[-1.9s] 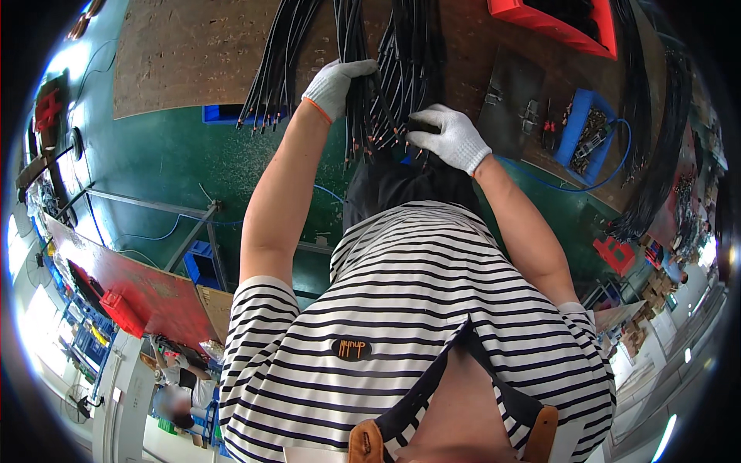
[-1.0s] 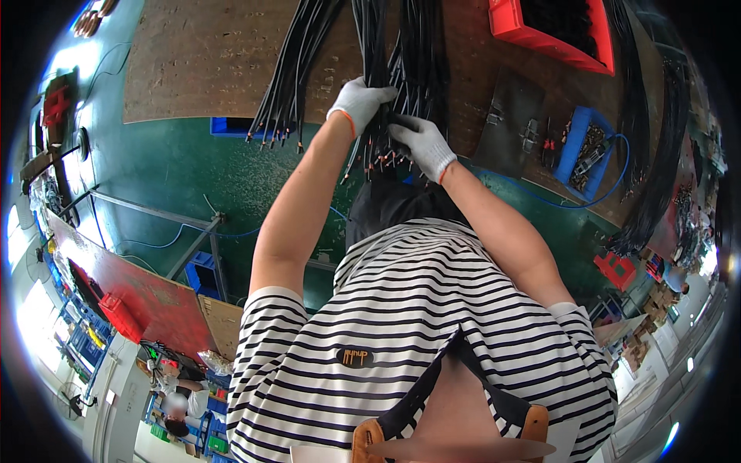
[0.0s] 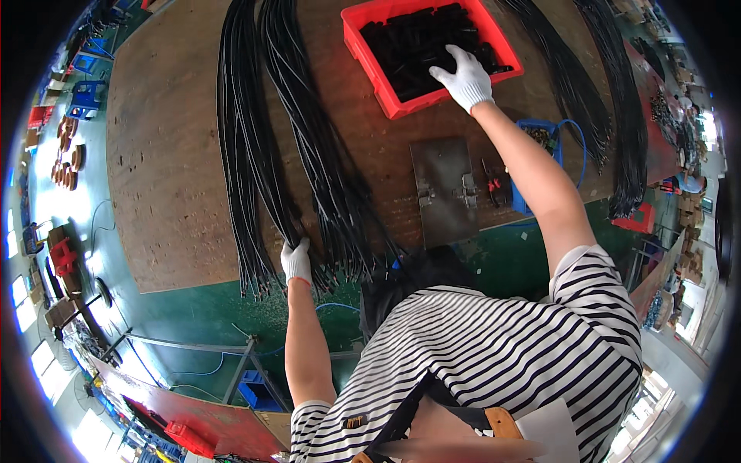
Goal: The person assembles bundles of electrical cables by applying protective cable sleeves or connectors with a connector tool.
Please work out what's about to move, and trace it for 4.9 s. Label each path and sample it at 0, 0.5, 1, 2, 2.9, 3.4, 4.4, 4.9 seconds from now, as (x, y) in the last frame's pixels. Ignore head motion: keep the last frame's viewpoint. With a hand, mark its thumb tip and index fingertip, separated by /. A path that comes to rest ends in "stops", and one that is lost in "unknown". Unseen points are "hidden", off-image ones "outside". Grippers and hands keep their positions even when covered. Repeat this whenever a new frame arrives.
bundle of black cables: (262, 156) (254, 150) (251, 150) (260, 165) (276, 205) (279, 206) (296, 223) (293, 223)
handful of black cable sleeves: hidden hidden (396, 35) (436, 41) (318, 217) (316, 220) (395, 276) (383, 280)
left hand: (303, 239)/(303, 235) (303, 244)/(299, 239) (301, 244)/(296, 239) (300, 244)/(298, 241) (308, 237)/(308, 230) (304, 235)/(307, 232) (310, 232)/(317, 229) (313, 234)/(317, 232)
right hand: (432, 69)/(449, 46) (359, 29)/(400, 22) (372, 58)/(377, 36) (426, 53)/(422, 41) (315, 242)/(307, 222) (313, 246)/(307, 219) (399, 300)/(380, 270) (387, 306)/(369, 277)

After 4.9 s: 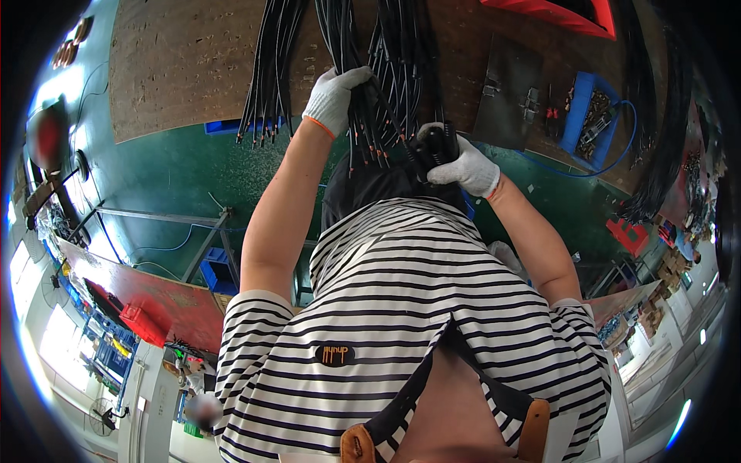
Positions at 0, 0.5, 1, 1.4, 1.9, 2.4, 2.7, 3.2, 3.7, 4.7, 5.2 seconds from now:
bundle of black cables: (344, 52) (339, 49) (316, 54) (332, 60) (335, 55) (339, 58) (344, 64) (349, 64) (345, 58) (301, 57) (320, 53)
handful of black cable sleeves: (434, 147) (386, 84) (361, 32) (394, 87) (415, 77) (406, 63) (432, 122) (434, 146) (397, 95) (339, 27) (352, 59)
left hand: (365, 70)/(367, 71) (363, 75)/(362, 74) (326, 69)/(331, 74) (351, 78)/(354, 75) (350, 74)/(357, 73) (353, 72)/(360, 74) (366, 73)/(365, 76) (371, 70)/(371, 74) (369, 75)/(370, 77) (313, 76)/(315, 82) (340, 72)/(339, 75)
right hand: (430, 178)/(416, 139) (367, 107)/(370, 80) (340, 54)/(345, 31) (381, 114)/(375, 88) (393, 95)/(398, 64) (383, 85)/(390, 54) (420, 152)/(413, 120) (425, 180)/(414, 140) (376, 119)/(378, 96) (324, 44)/(350, 28) (337, 80)/(348, 45)

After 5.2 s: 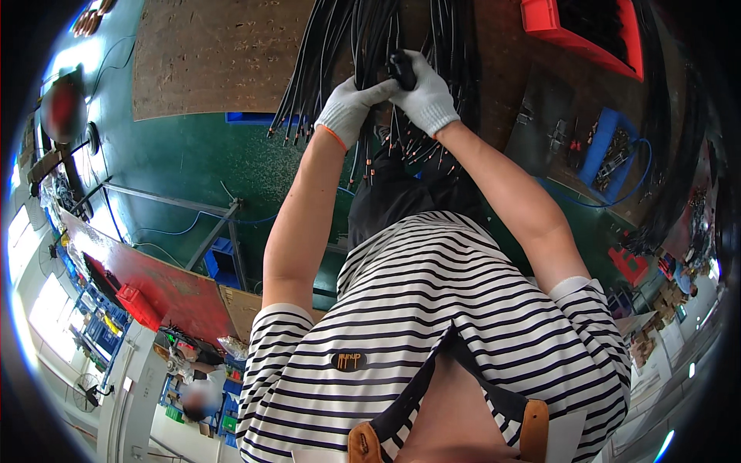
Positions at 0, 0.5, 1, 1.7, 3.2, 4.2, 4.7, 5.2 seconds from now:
bundle of black cables: (373, 60) (379, 63) (381, 66) (393, 75) (377, 63) (390, 70) stops
handful of black cable sleeves: (402, 71) (419, 80) (431, 102) (472, 166) (411, 90) (453, 128) (465, 168) (470, 178)
left hand: (392, 83)/(388, 85) (395, 90)/(392, 86) (387, 89)/(391, 89) (410, 85)/(412, 85) (393, 81)/(393, 84) (401, 92)/(407, 92) (401, 85)/(407, 89) (404, 83)/(411, 86)
right hand: (385, 90)/(399, 56) (401, 91)/(402, 75) (412, 116)/(414, 98) (455, 188)/(454, 162) (402, 102)/(399, 74) (437, 136)/(437, 122) (453, 181)/(449, 161) (458, 197)/(454, 174)

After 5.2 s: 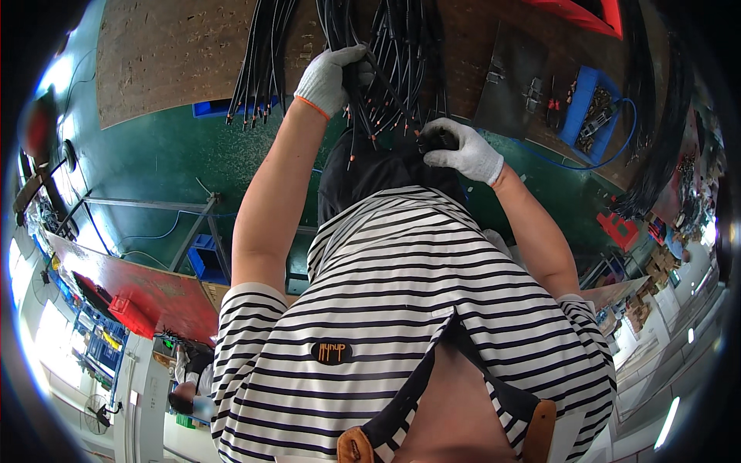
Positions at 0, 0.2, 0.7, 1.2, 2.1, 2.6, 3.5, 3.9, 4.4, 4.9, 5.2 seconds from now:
handful of black cable sleeves: (438, 141) (434, 132) (372, 21) (398, 44) (432, 129) (448, 149) (425, 117) (366, 31) (386, 57) (431, 133) (432, 135)
left hand: (357, 49)/(365, 51) (368, 52)/(370, 53) (338, 52)/(342, 58) (358, 52)/(359, 54) (382, 53)/(383, 56) (380, 48)/(384, 53) (391, 58)/(386, 61) (329, 54)/(336, 64) (347, 56)/(354, 55) (360, 50)/(365, 59) (365, 51)/(366, 54)
right hand: (425, 163)/(420, 138) (416, 143)/(418, 127) (352, 28)/(370, 23) (383, 55)/(385, 34) (424, 141)/(421, 121) (442, 164)/(441, 141) (412, 128)/(408, 118) (350, 34)/(362, 29) (380, 59)/(372, 55) (424, 147)/(416, 126) (425, 149)/(420, 128)

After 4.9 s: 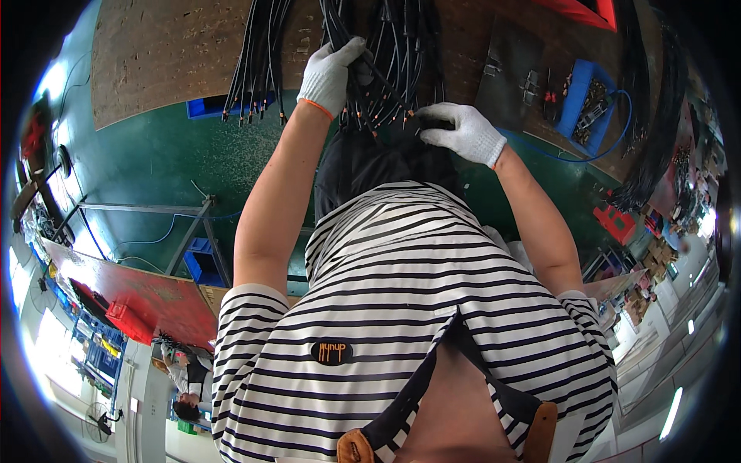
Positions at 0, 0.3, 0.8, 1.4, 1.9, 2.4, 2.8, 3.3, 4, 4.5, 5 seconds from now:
bundle of black cables: (342, 37) (345, 35) (338, 37) (329, 42) (341, 37) (340, 40) (342, 37) (338, 36) outside stops
bundle of black cables: (259, 58) (259, 58) (259, 58) (259, 58) (259, 58) (259, 58) (259, 58) (259, 58) (268, 6) outside outside
handful of black cable sleeves: (431, 124) (432, 126) (368, 62) (356, 12) (366, 69) (421, 115) (421, 119) (370, 61) hidden hidden hidden
left hand: (359, 42)/(364, 51) (364, 43)/(365, 45) (352, 47)/(350, 55) (316, 47)/(325, 53) (346, 49)/(354, 45) (357, 52)/(360, 51) (361, 51)/(363, 51) (359, 51)/(358, 57) (283, 65)/(284, 67) (275, 63)/(245, 64) (289, 65)/(268, 75)
right hand: (424, 138)/(416, 117) (425, 140)/(420, 120) (358, 69)/(355, 61) outside/(346, 0) (363, 81)/(360, 64) (414, 129)/(408, 110) (411, 134)/(403, 112) (360, 68)/(363, 56) (429, 4)/(432, 1) (550, 14)/(548, 13) outside

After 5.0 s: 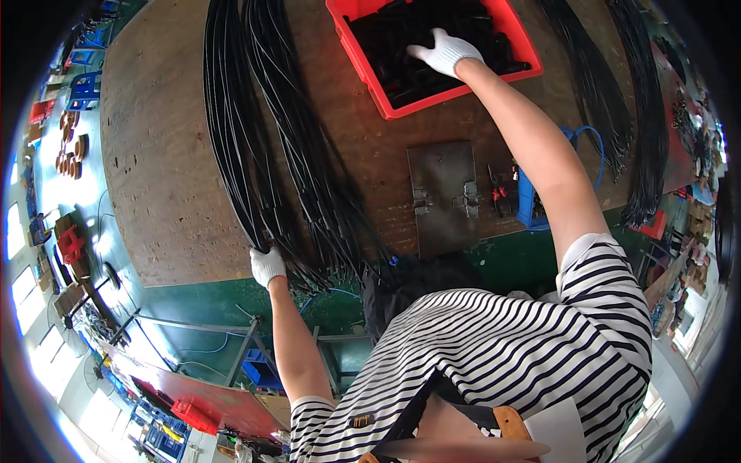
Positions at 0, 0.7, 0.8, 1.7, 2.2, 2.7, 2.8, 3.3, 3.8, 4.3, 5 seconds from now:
bundle of black cables: (228, 139) (226, 131) (224, 131) (224, 124) (224, 126) (226, 137) (228, 138) (225, 140) (249, 220) (259, 240) (268, 244)
handful of black cable sleeves: hidden hidden hidden (422, 41) (420, 49) (417, 50) (421, 42) (446, 31) (328, 217) (323, 265) (326, 301)
left hand: (271, 244)/(260, 253) (270, 243)/(259, 250) (269, 243)/(258, 251) (269, 244)/(257, 249) (269, 244)/(257, 250) (269, 246)/(258, 252) (270, 244)/(260, 250) (265, 248)/(262, 253) (266, 252)/(273, 251) (274, 253)/(281, 250) (282, 254)/(284, 247)
right hand: (410, 49)/(437, 32) (445, 31)/(461, 38) (433, 38)/(449, 43) (420, 56)/(433, 36) (421, 63)/(415, 42) (416, 62)/(413, 45) (418, 52)/(416, 34) (432, 22)/(435, 12) (319, 239)/(323, 218) (315, 285)/(315, 263) (326, 324)/(319, 297)

